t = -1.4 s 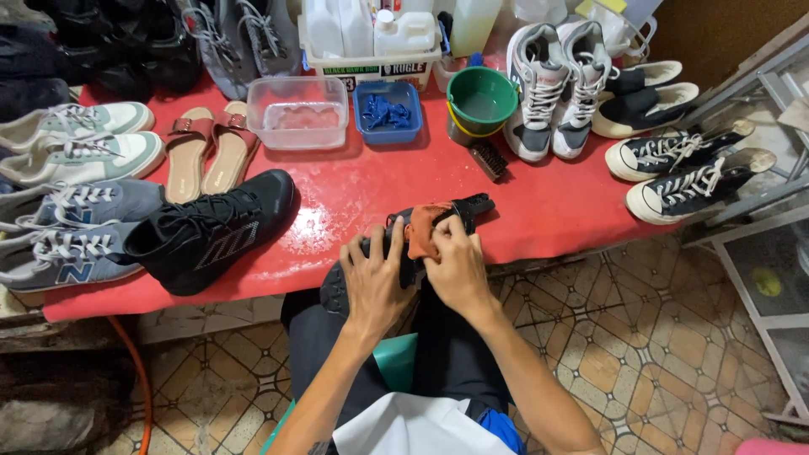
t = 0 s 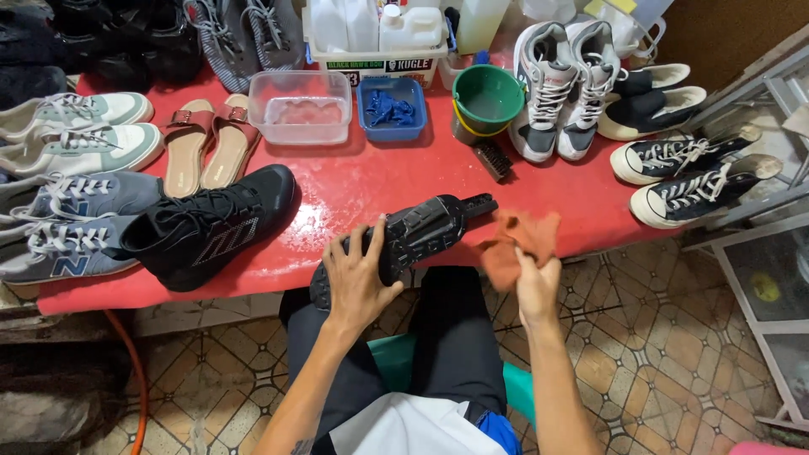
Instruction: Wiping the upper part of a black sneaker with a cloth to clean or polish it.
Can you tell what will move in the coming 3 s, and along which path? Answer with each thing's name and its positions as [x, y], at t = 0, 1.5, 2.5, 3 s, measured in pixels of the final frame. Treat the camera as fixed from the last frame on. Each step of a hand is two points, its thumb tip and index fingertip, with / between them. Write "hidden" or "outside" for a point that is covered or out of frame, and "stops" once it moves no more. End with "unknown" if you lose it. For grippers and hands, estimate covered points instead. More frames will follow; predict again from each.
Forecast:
black sneaker: [392, 250] [395, 246] [351, 233] [379, 240]
orange cloth: [518, 245] [427, 290] [538, 209] [543, 218]
left hand: [398, 289]/[382, 219] [396, 277]/[386, 213] [357, 287]/[302, 232] [364, 296]/[350, 259]
right hand: [515, 251]/[518, 239] [437, 298]/[410, 278] [514, 219]/[561, 188] [370, 321]/[411, 242]

